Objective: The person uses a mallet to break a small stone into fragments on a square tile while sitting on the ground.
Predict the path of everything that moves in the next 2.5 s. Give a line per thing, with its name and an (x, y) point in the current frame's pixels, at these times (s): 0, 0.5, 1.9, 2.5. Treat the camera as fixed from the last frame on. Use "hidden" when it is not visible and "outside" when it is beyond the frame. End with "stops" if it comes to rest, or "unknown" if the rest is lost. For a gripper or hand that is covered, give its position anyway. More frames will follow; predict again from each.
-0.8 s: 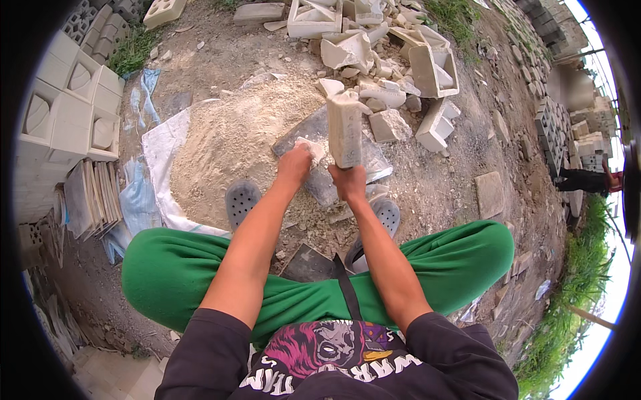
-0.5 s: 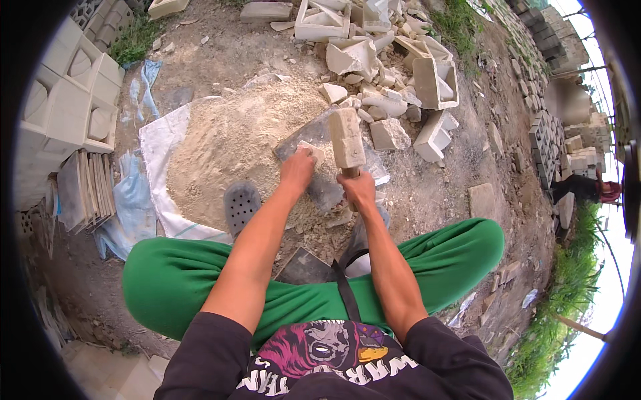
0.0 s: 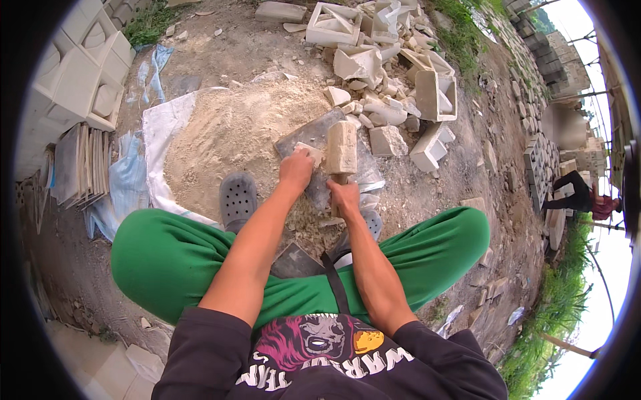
wooden mallet: (342, 151) (335, 151) (327, 155) (328, 154)

